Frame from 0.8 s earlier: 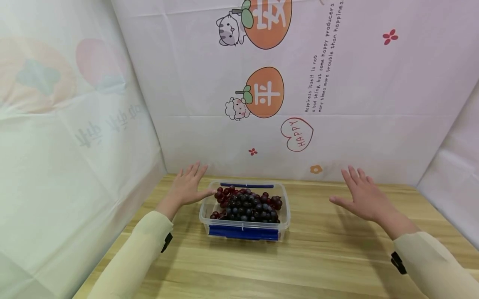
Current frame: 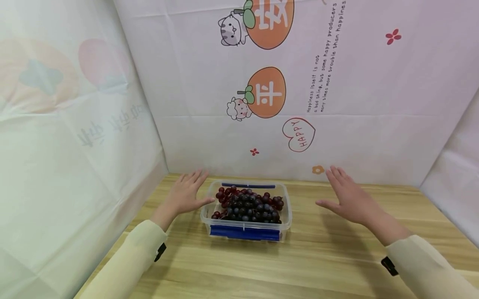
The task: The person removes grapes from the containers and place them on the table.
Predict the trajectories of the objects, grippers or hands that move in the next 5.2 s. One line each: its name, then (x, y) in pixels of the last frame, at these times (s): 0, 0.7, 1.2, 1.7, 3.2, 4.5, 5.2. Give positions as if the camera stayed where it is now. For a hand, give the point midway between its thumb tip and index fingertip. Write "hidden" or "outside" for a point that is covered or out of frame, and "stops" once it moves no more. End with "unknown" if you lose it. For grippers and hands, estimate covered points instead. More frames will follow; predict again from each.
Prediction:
left hand: (216, 185) (213, 196) (213, 204) (214, 209) (214, 210) unknown
right hand: (327, 185) (302, 188) (287, 192) (272, 196) (250, 202) stops

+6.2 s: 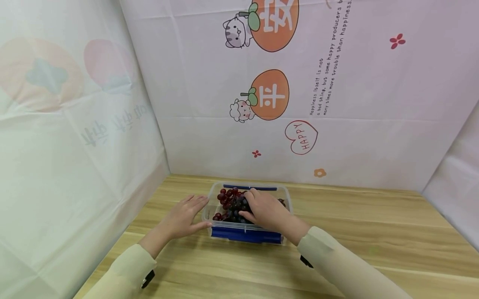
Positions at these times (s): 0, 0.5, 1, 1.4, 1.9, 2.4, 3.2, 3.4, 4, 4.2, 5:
bunch of black grapes: (249, 211) (249, 210) (250, 209) (252, 205) (254, 198) (256, 193) (264, 182) (268, 178) (287, 170) (297, 170) (316, 171)
right hand: (248, 206) (248, 204) (247, 197) (249, 194) (251, 188) (254, 186) (263, 174) (269, 171) (290, 161) (300, 159) (321, 162)

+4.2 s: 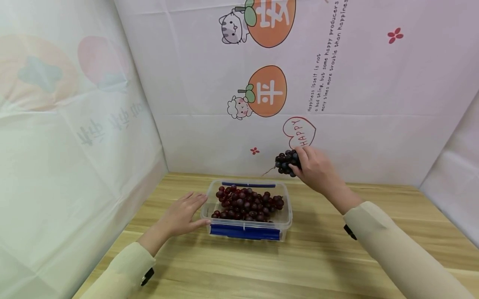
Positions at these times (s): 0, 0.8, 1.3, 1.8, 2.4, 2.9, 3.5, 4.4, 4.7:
bunch of black grapes: (295, 167) (314, 168) (319, 171) (321, 176) (320, 184) (319, 187) (318, 191) stops
right hand: (298, 156) (319, 159) (323, 163) (325, 169) (324, 174) (321, 177) (319, 179) (320, 185) (319, 186)

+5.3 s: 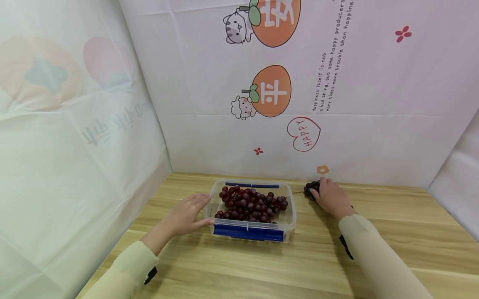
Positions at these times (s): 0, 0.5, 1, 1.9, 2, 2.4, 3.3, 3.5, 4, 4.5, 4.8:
right hand: (322, 186) (322, 186) (321, 186) (322, 178) (321, 177) (315, 170) (284, 169) (278, 171) (264, 182) (254, 191) (252, 194)

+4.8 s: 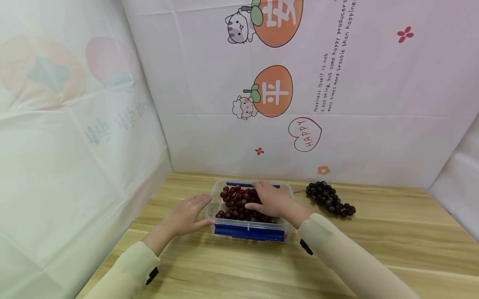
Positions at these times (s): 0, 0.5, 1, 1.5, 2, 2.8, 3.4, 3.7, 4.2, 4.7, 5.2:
right hand: (253, 194) (252, 194) (249, 196) (248, 198) (249, 199) (247, 201) (246, 200) (245, 200) (243, 198) (243, 195) (240, 192)

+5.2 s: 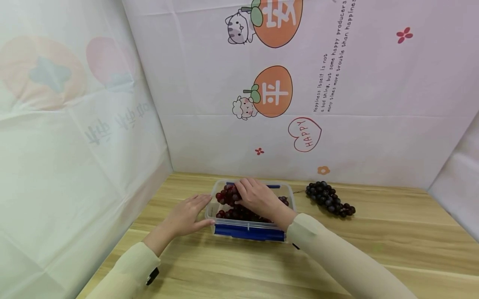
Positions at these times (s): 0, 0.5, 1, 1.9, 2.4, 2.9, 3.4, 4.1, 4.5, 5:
bunch of red grapes: (234, 195) (237, 194) (241, 193) (247, 185) (248, 182) (253, 177) (265, 169) (298, 163) (315, 160) (335, 161)
right hand: (240, 192) (242, 192) (245, 188) (250, 179) (253, 176) (258, 168) (272, 160) (304, 151) (322, 149) (345, 150)

